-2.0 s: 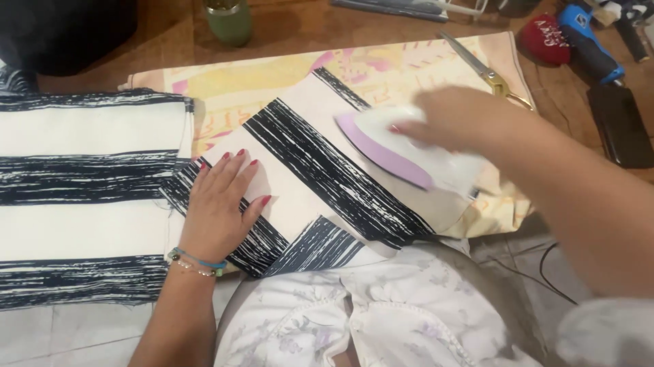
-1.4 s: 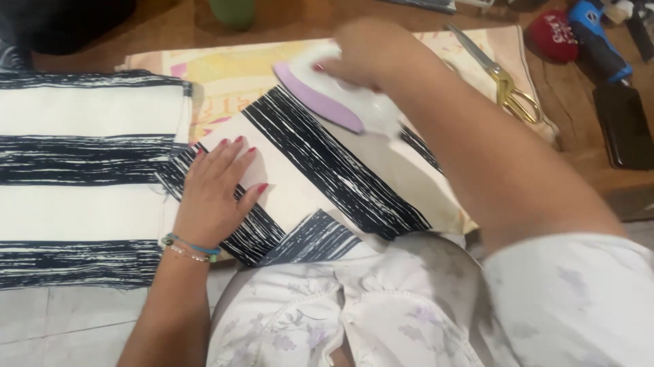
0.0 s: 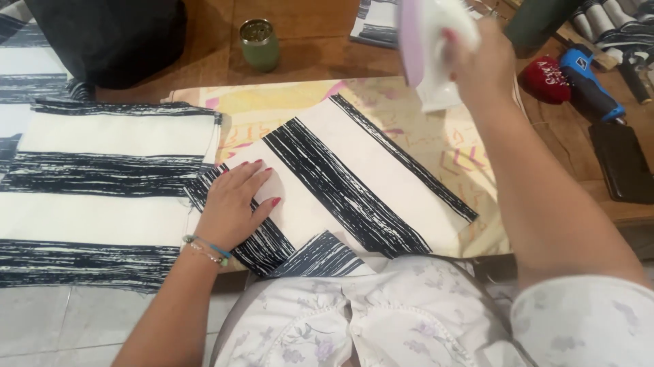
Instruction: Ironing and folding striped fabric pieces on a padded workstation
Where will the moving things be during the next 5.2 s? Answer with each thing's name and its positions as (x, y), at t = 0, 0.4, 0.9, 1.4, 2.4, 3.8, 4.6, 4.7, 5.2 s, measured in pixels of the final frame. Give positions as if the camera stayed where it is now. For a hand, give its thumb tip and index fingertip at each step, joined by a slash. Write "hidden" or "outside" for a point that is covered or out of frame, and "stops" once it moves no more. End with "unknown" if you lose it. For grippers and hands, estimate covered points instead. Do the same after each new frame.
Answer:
white and lilac iron: (434, 46) (492, 86) (523, 65) (523, 65) (523, 65) (468, 74) (271, 156) (249, 157) (315, 220)
navy and white striped fabric piece: (329, 192) (342, 191) (350, 191) (341, 179) (316, 140) (316, 169) (303, 177) (310, 166) (310, 166)
left hand: (275, 200)/(270, 172) (330, 102)/(314, 107) (350, 78)/(349, 81) (322, 48)/(311, 57) (193, 16)/(187, 34) (260, 117)/(250, 104) (237, 97)/(245, 106) (213, 95)/(237, 95) (234, 130)/(234, 106)
right hand: (448, 27)/(467, 39) (491, 115)/(510, 100) (451, 212)/(461, 192) (478, 198)/(473, 194) (428, 30)/(430, 26) (480, 96)/(489, 93) (294, 130)/(335, 123) (265, 139)/(298, 119) (366, 220)/(393, 190)

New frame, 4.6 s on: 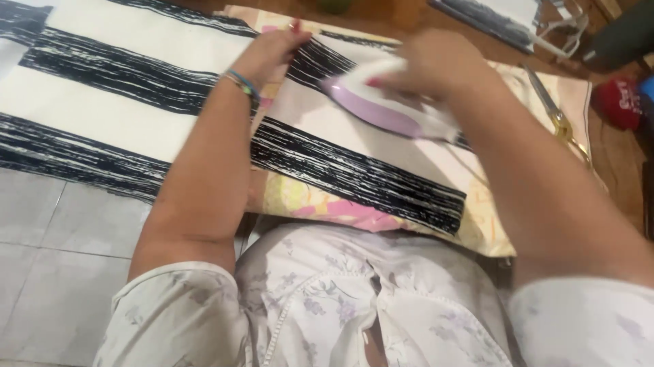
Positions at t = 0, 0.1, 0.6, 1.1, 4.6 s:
white and lilac iron: (386, 102) (362, 96) (428, 186) (430, 190) (581, 126)
navy and white striped fabric piece: (360, 138) (370, 128) stops
left hand: (312, 33)/(315, 46) (288, 23)/(308, 31) (300, 68)/(304, 42) (306, 60)/(304, 26) (267, 129)/(270, 87)
right hand: (370, 85)/(414, 89) (338, 86)/(375, 74) (425, 197)/(456, 174) (423, 206)/(464, 186) (502, 199)/(505, 198)

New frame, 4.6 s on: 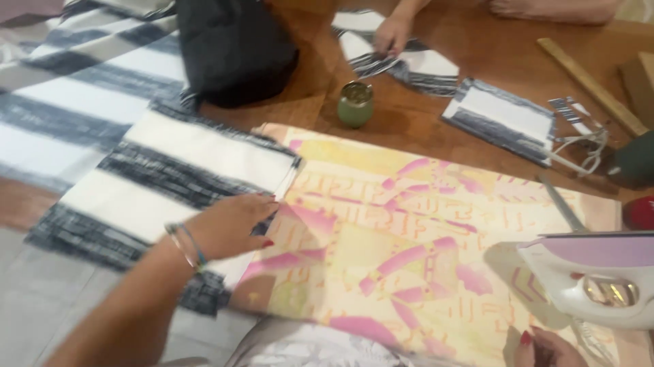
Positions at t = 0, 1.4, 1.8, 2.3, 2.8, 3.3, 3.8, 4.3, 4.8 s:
left hand: (272, 245)/(280, 205) (227, 228)/(233, 228) (280, 186)/(267, 171) (258, 144)/(258, 143) (255, 143)/(256, 143) (254, 142)/(260, 138) (254, 143)/(253, 147) (262, 144)/(264, 140) (271, 151)/(267, 147)
right hand: (523, 333)/(527, 329) (522, 339)/(522, 336) (519, 343)/(519, 341) (520, 347)/(518, 342) (522, 346)/(518, 342) (521, 348)/(517, 341) (519, 345)/(516, 341) (525, 345)/(524, 340) (524, 345)/(525, 340)

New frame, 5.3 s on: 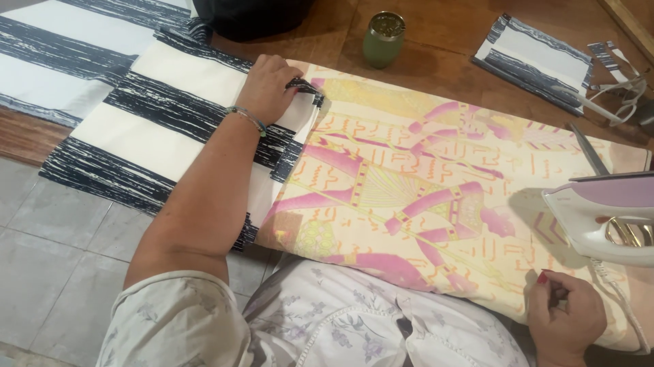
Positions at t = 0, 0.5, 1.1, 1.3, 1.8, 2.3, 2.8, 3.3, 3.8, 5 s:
white and lilac iron: (611, 216) (611, 216) (611, 216) (611, 216) (611, 216) (611, 216) (611, 216) (611, 216) (611, 216) (528, 215)
navy and white striped fabric piece: (179, 131) (181, 128) (185, 124) (185, 124) (175, 130) (290, 188) (371, 208) (408, 211) (415, 191) (400, 194)
left hand: (297, 86)/(301, 74) (292, 89)/(293, 82) (286, 82)/(290, 77) (285, 79)/(292, 77) (291, 74)/(294, 74) (422, 174)/(426, 168) (405, 141)/(397, 129) (431, 89)/(429, 92) (452, 95)/(467, 98) (450, 100)/(454, 103)
right hand: (547, 282)/(548, 276) (547, 279)/(543, 275) (544, 279)/(543, 274) (545, 280)/(543, 274) (539, 274)/(543, 273) (400, 200)/(426, 158) (510, 220)/(508, 224) (519, 342)/(523, 336) (553, 262)/(554, 262) (524, 181)/(568, 211)

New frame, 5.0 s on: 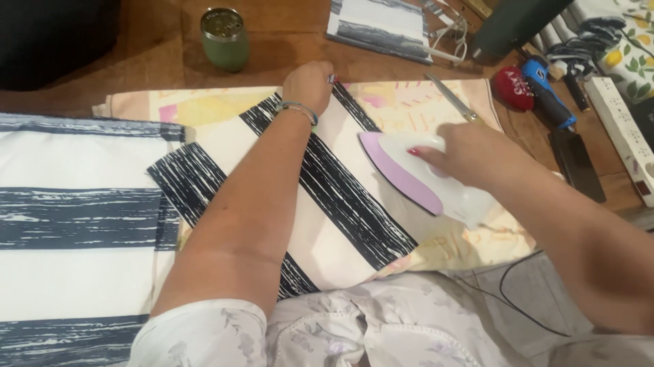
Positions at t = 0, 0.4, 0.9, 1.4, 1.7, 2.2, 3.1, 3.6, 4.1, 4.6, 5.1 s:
white and lilac iron: (424, 175) (365, 119) (420, 157) (450, 198) (443, 191) (367, 121) (456, 238) (532, 189) (450, 210) (345, 110) (382, 149)
navy and white striped fabric piece: (312, 192) (320, 186) (320, 186) (320, 186) (320, 186) (320, 186) (320, 186) (309, 191) (321, 220) (321, 208) (315, 204)
left hand: (320, 83)/(325, 85) (344, 33)/(342, 34) (527, 139)/(462, 156) (348, 27)/(339, 47) (333, 71)/(307, 74) (352, 3)/outside (438, 276)/(422, 263) (392, 268)/(369, 265) (283, 176)/(295, 181) (211, 155)/(191, 159) (208, 157)/(192, 157)
right hand: (410, 148)/(451, 161) (372, 83)/(373, 97) (388, 119)/(417, 128) (444, 178)/(474, 173) (439, 168)/(474, 169) (387, 102)/(387, 99) (470, 244)/(481, 224) (532, 182)/(532, 188) (445, 210)/(478, 196) (321, 99)/(373, 95) (364, 138)/(383, 108)

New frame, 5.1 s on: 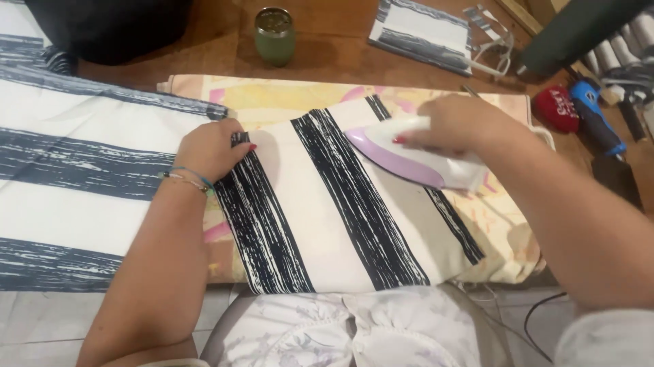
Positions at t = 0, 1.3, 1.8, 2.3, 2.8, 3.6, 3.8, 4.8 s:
white and lilac iron: (414, 155) (422, 186) (352, 140) (390, 238) (422, 176) (460, 245) (484, 278) (497, 122)
left hand: (251, 145)/(237, 143) (246, 147)/(230, 141) (243, 137)/(224, 142) (240, 136)/(228, 143) (241, 142)/(231, 134) (246, 146)/(230, 143) (260, 149)/(238, 146) (309, 71)/(329, 67)
right hand: (396, 140)/(420, 115) (420, 182)/(437, 181) (338, 134)/(371, 117) (395, 247)/(413, 218) (402, 162)/(432, 138) (456, 248)/(484, 236) (489, 286)/(510, 261) (382, 104)/(386, 95)

